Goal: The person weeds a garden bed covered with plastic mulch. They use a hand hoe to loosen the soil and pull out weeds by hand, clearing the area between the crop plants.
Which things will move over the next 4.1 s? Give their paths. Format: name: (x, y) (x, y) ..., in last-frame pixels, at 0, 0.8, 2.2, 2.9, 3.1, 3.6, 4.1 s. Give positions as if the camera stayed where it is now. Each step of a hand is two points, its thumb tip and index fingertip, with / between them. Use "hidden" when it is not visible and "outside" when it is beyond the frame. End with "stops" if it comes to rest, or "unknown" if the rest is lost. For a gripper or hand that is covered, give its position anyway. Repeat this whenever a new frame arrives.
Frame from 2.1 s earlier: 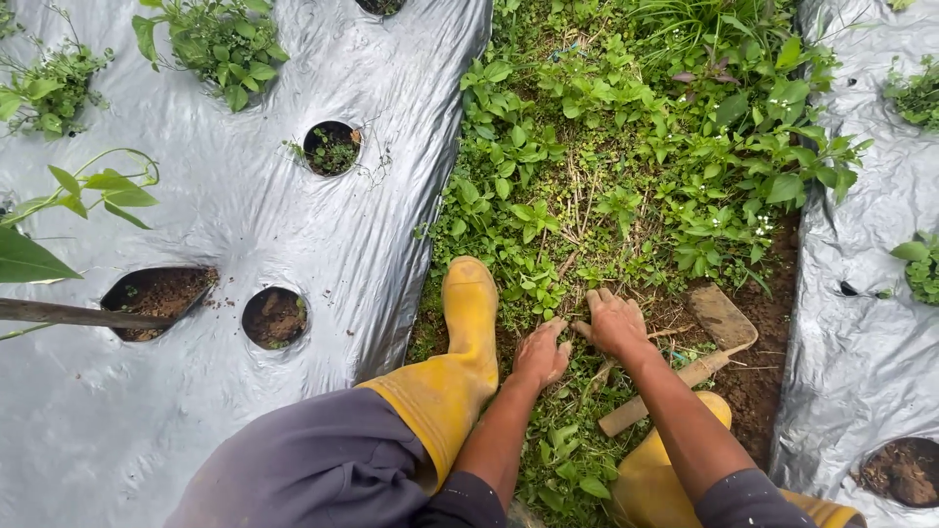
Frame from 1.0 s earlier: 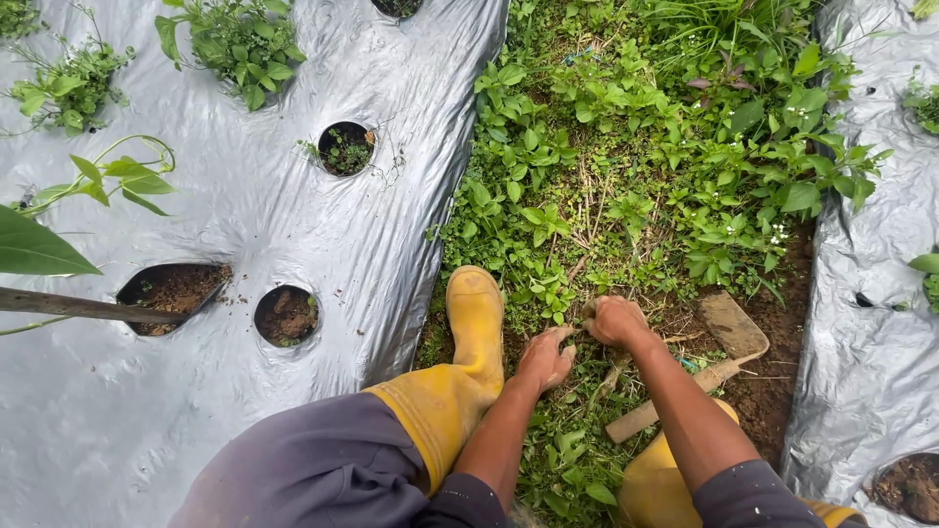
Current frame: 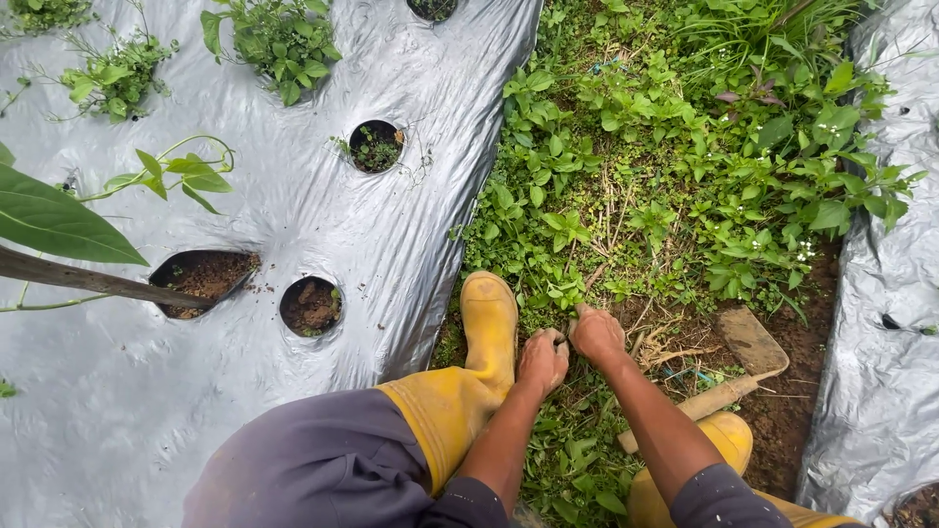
left hand: (561, 342)/(562, 341) (570, 347)/(569, 340) (549, 369)/(556, 348) (583, 376)/(572, 356) (556, 364)/(555, 337) (532, 338)/(529, 330) (536, 343)/(534, 334)
right hand: (565, 323)/(572, 315) (586, 308)/(595, 306) (582, 358)/(591, 340) (589, 348)/(605, 326) (585, 338)/(595, 312) (565, 325)/(574, 321) (554, 329)/(556, 312)

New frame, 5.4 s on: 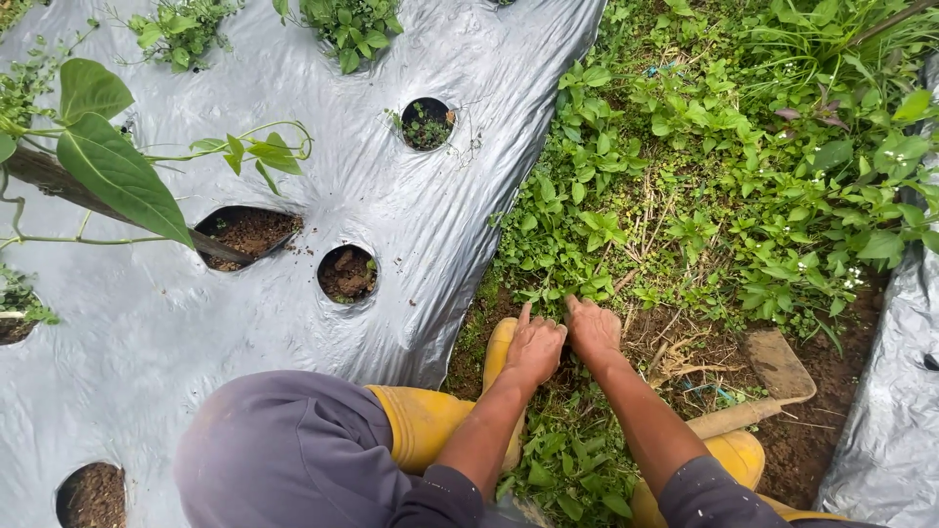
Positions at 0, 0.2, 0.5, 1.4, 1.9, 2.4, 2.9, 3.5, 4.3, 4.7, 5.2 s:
left hand: (556, 344)/(560, 335) (560, 344)/(559, 336) (545, 333)/(537, 321) (539, 325)/(538, 322) (536, 322)/(538, 313) (519, 317)/(529, 296) (527, 312)/(535, 303) (522, 311)/(520, 291) stops
right hand: (570, 319)/(568, 307) (571, 319)/(564, 309) (569, 323)/(567, 317) (556, 341)/(557, 305) (561, 324)/(558, 307) (550, 340)/(548, 311) (559, 311)/(566, 300) (551, 303)/(556, 304) (548, 328)/(555, 322) (545, 353)/(547, 342) (537, 317)/(532, 300)

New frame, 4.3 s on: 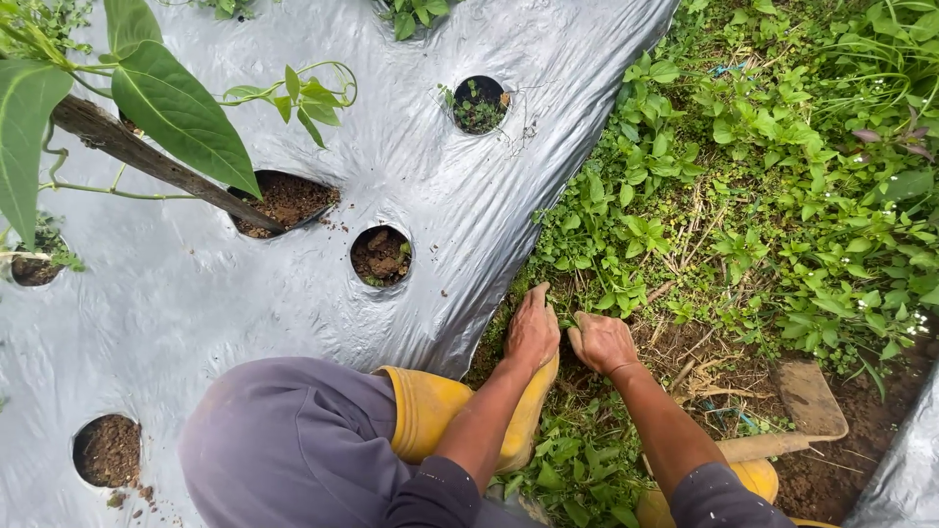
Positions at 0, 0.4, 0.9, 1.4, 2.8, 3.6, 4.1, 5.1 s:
small clump of green weeds: hidden hidden hidden (579, 289) (579, 289) (582, 302) (586, 317) (601, 345)
left hand: (545, 312)/(547, 288) (544, 314)/(547, 288) (545, 312)/(544, 285) (547, 311)/(548, 288) (574, 330)/(573, 313) (571, 332)/(573, 308) (571, 334)/(587, 310) (575, 332)/(573, 325)
right hand: (570, 331)/(577, 325) (564, 356)/(566, 344) (559, 318)/(556, 300) (572, 310)/(591, 286) (601, 291)/(612, 283) (584, 320)/(592, 318) (572, 342)/(582, 333) (605, 299)/(609, 294)

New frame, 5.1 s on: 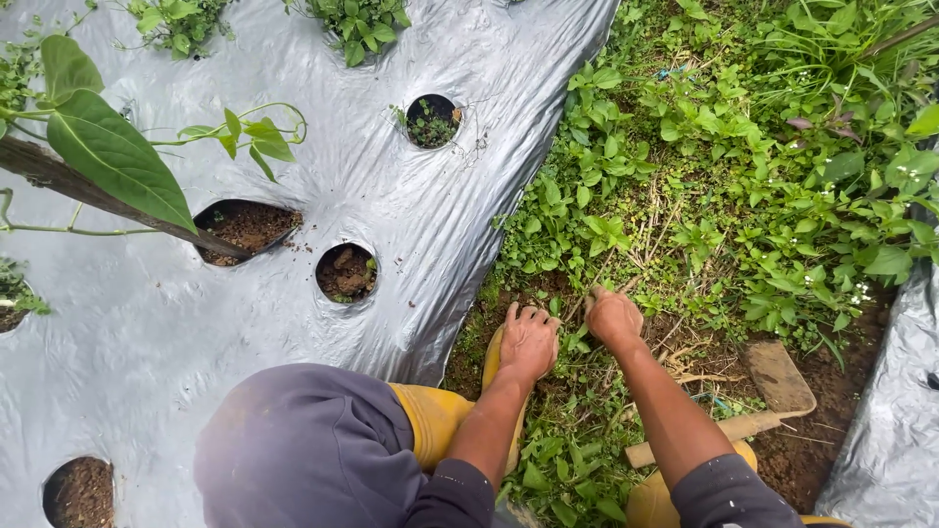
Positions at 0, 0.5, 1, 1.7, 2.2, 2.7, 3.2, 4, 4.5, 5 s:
right hand: (581, 301)/(585, 297) (581, 346)/(586, 341) (579, 308)/(581, 293) (585, 316)/(588, 311) (566, 314)/(568, 297) (568, 312)/(573, 312) (598, 296)/(600, 295) (596, 300)/(610, 293) (593, 290)/(596, 293) (628, 309)/(625, 317)

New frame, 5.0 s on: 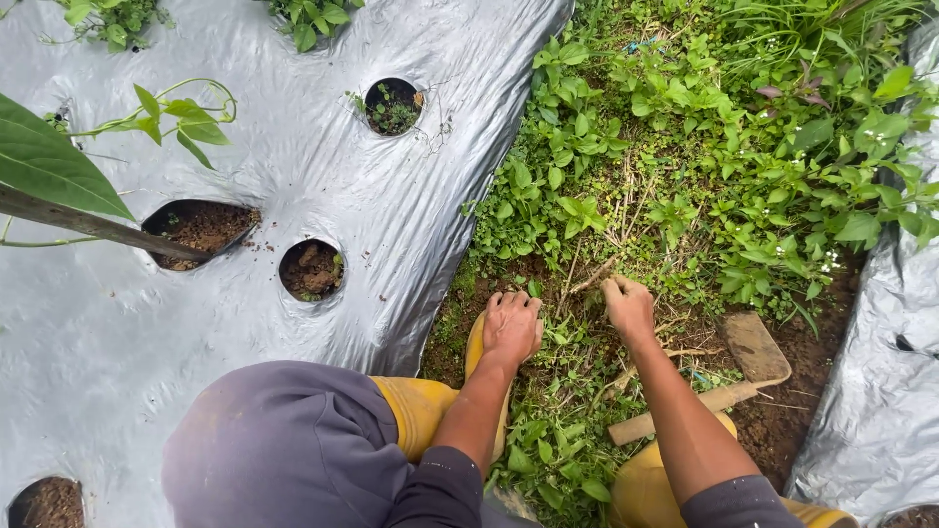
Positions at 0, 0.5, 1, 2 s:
small clump of green weeds: (559, 334) (561, 350) (580, 370) (580, 370)
left hand: (538, 323)/(533, 313) (550, 370)/(553, 361) (573, 356)/(578, 331) (539, 335)/(575, 292)
right hand: (605, 289)/(603, 297) (552, 344)/(560, 337) (593, 313)/(601, 303) (582, 334)/(590, 339)

